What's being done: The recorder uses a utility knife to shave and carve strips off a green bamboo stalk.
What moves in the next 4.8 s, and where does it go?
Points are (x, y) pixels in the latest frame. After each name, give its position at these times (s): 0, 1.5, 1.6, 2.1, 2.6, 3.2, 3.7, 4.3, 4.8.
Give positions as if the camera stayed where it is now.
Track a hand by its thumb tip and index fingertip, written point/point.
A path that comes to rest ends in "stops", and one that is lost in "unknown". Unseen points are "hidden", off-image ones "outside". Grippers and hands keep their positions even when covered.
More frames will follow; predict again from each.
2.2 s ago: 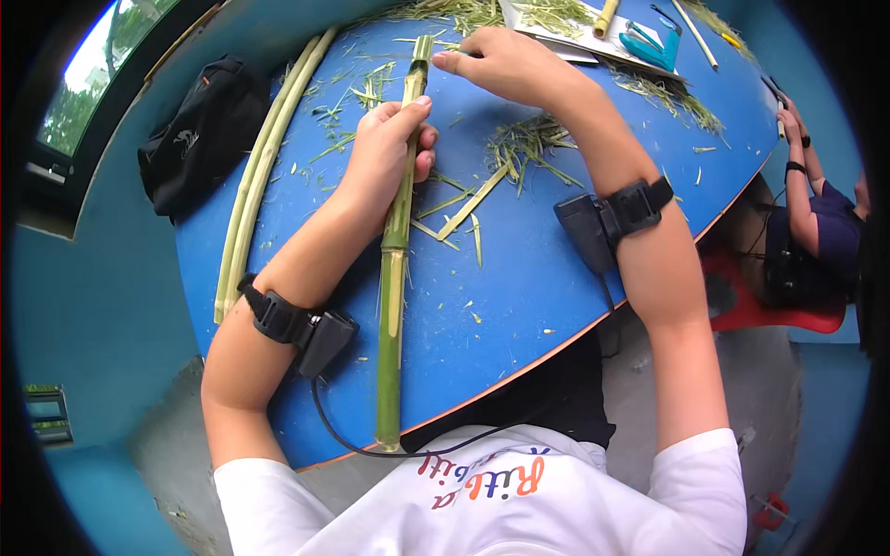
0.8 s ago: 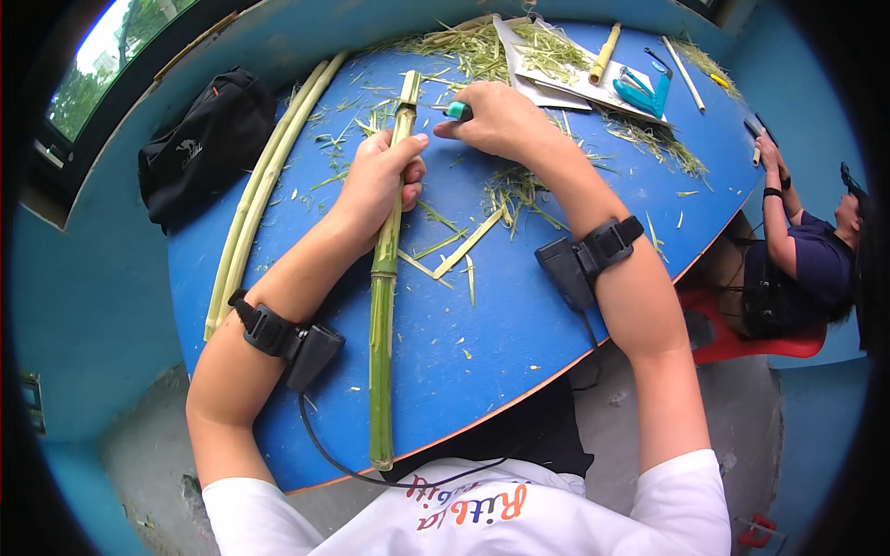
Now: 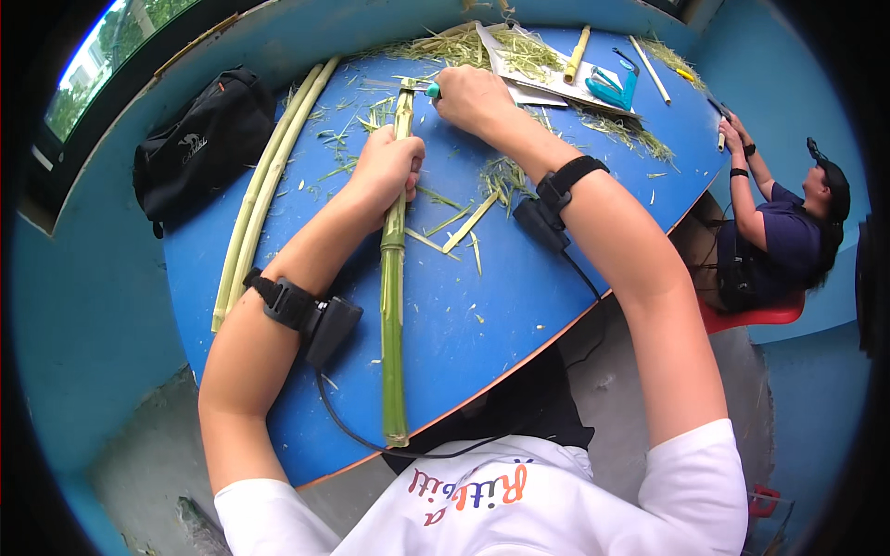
partly shaved green bamboo stalk: (394, 246) (374, 255) (374, 257) (380, 258) (388, 250) (382, 257) (386, 258) (386, 255) (401, 258)
teal and black utility knife: (438, 92) (457, 102) (455, 103) (464, 99) (544, 74) (470, 103) (475, 98) (463, 95) (459, 114)
left hand: (427, 156)/(419, 154) (418, 152)/(410, 146) (418, 151)/(409, 146) (423, 152)/(412, 148) (427, 147)/(415, 143) (422, 151)/(412, 152) (426, 151)/(415, 152) (424, 136)/(414, 143) (440, 155)/(427, 152)
right hand: (447, 100)/(452, 96) (465, 106)/(468, 101) (458, 111)/(467, 103) (442, 121)/(471, 106) (513, 42)/(525, 75) (461, 66)/(454, 82) (474, 76)/(466, 74) (446, 99)/(444, 89) (438, 124)/(467, 121)

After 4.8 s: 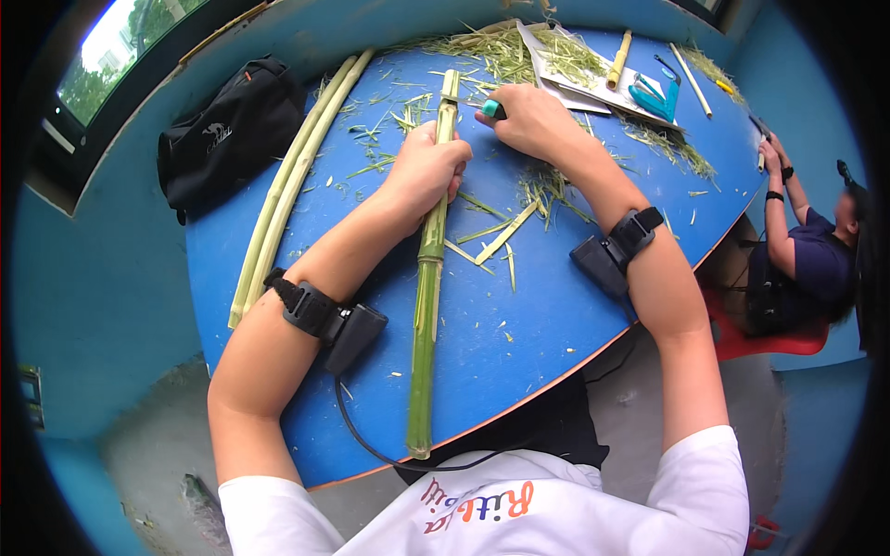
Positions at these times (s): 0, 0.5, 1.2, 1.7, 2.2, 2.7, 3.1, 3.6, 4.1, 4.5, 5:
partly shaved green bamboo stalk: (431, 257) (427, 255) (400, 262) (382, 263) (390, 262) (394, 276) (406, 260) (394, 240) (400, 229) stops
teal and black utility knife: (496, 110) (490, 102) (474, 112) (455, 100) (463, 102) (484, 90) (495, 81) (482, 100) (483, 90) stops
left hand: (476, 152)/(463, 148) (470, 156)/(460, 152) (453, 159)/(437, 148) (440, 158)/(429, 149) (445, 156)/(433, 149) (459, 170)/(445, 157) (448, 119)/(453, 142) (409, 104)/(437, 118) (411, 108)/(432, 107) (413, 111)/(443, 114) (426, 112)/(417, 125)
right hand: (474, 119)/(504, 117) (489, 112)/(499, 109) (467, 125)/(487, 125) (473, 113)/(478, 110) (483, 116)/(481, 111) (494, 99)/(500, 97) (481, 91)/(494, 92) (458, 107)/(477, 99) (464, 95)/(477, 92) (468, 86)/(479, 92) (458, 94)/(475, 101)

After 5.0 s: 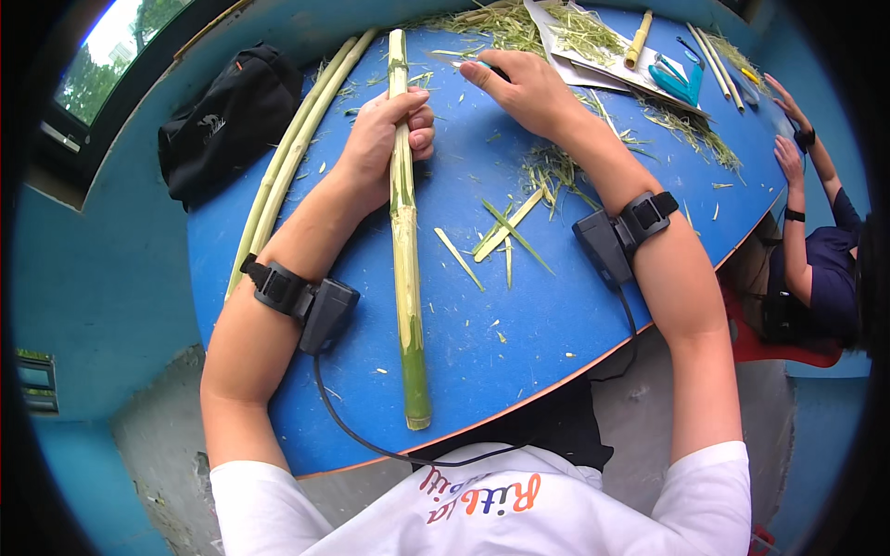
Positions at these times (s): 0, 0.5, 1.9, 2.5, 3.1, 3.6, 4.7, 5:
partly shaved green bamboo stalk: (403, 214) (410, 221) (407, 240) (412, 240) (400, 243) (430, 282) (390, 228) (367, 213)
teal and black utility knife: (491, 68) (478, 76) (519, 3) (473, 94) (487, 113) (512, 38) (447, 82) (416, 61)
left hand: (429, 92)/(420, 105) (443, 93)/(437, 105) (469, 136)/(444, 130) (457, 139)/(441, 137) (461, 129)/(436, 136) (524, 199)/(496, 183) (434, 109)/(402, 123) (398, 96)/(364, 116)
right hand: (464, 71)/(485, 79) (456, 82)/(480, 91) outside (485, 99)/(490, 98) (497, 122)/(504, 124) (522, 47)/(527, 50) (464, 85)/(463, 84) (436, 66)/(433, 69)

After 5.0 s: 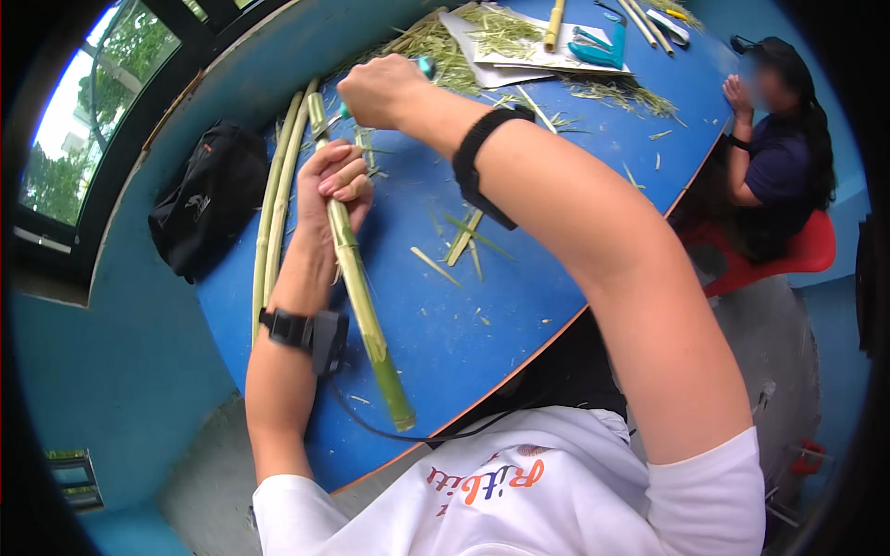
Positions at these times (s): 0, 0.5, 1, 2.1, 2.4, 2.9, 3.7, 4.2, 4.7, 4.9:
partly shaved green bamboo stalk: (348, 253) (369, 264) (360, 258) (371, 268) (369, 270) (379, 265) (394, 265) (391, 269) (381, 270) (381, 272)
teal and black utility knife: (355, 104) (378, 134) (366, 125) (417, 132) (436, 133) (435, 108) (434, 111) (429, 109) (435, 102) (428, 114)
left hand: (346, 145)/(323, 171) (373, 154)/(351, 180) (362, 153)/(337, 178) (392, 155)/(387, 157) (389, 149)/(401, 151) (393, 145)/(410, 147) (421, 142)/(423, 153) (407, 142)/(411, 166) (388, 141)/(399, 158) (387, 140)/(401, 155)
right hand: (373, 105)/(371, 107) (396, 135)/(398, 134) (376, 127)/(376, 127) (412, 151)/(428, 137) (422, 156)/(454, 151) (424, 124)/(444, 117) (421, 132)/(444, 115) (408, 117)/(434, 108) (414, 113)/(439, 106) (411, 125)/(435, 118)

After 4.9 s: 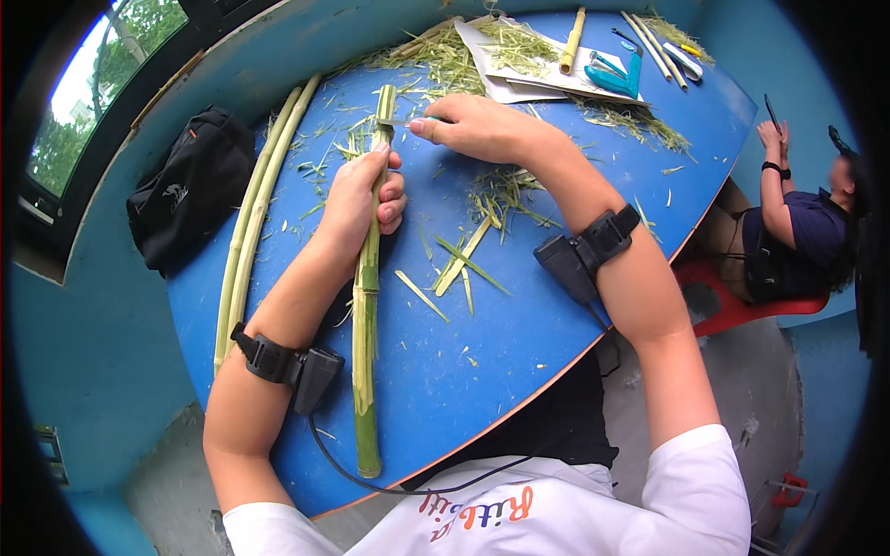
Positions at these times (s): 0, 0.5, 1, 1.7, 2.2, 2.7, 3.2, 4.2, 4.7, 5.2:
partly shaved green bamboo stalk: (366, 286) (380, 309) (338, 281) (345, 285) (345, 281) (338, 279) (353, 275) (378, 279) stops
teal and black utility knife: (434, 122) (466, 83) (400, 129) (407, 111) (396, 142) (386, 135) (398, 136) (418, 132) (419, 130) (401, 131)
left hand: (387, 144)/(400, 163) (426, 162)/(434, 187) (363, 148)/(381, 165) (373, 154)/(388, 172) (362, 148)/(375, 167) (353, 148)/(366, 163) (368, 150)/(375, 165) (377, 145)/(399, 158) (388, 148)/(390, 159) (379, 153)/(381, 160)
right hand: (414, 131)/(440, 128) (443, 81)/(470, 97) (388, 137)/(415, 139) (393, 114)/(419, 126) (383, 152)/(410, 153) (373, 151)/(402, 143) (384, 151)/(413, 146) (402, 142)/(422, 138) (401, 142)/(428, 133) (387, 143)/(417, 136)

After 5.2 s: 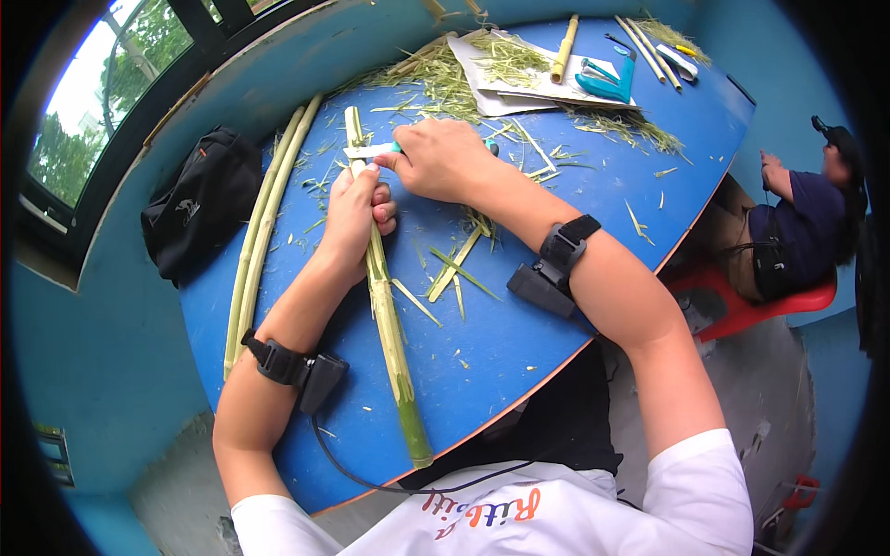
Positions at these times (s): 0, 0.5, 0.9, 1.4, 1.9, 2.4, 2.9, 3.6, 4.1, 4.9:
partly shaved green bamboo stalk: (380, 284) (371, 288) (347, 290) (367, 283) (378, 285) (378, 287) (355, 296) (339, 287) (344, 287) (326, 284)
teal and black utility knife: (399, 147) (392, 148) (378, 156) (416, 139) (424, 112) (436, 135) (434, 97) (381, 132) (416, 89) (388, 128)
left hand: (378, 169)/(380, 175) (381, 176)/(380, 178) (368, 182)/(361, 181) (389, 171)/(384, 168) (404, 178)/(402, 168) (406, 170)/(392, 186) (403, 199)/(398, 188) (371, 189)/(371, 177) (386, 202)/(385, 194) (349, 170)/(350, 166)
right hand: (386, 160)/(415, 152) (379, 162)/(408, 156) (364, 165)/(390, 168) (398, 146)/(426, 151) (420, 116)/(446, 134) (411, 142)/(434, 149) (417, 102)/(442, 117) (365, 150)/(394, 151) (395, 93)/(417, 112) (370, 140)/(399, 145)

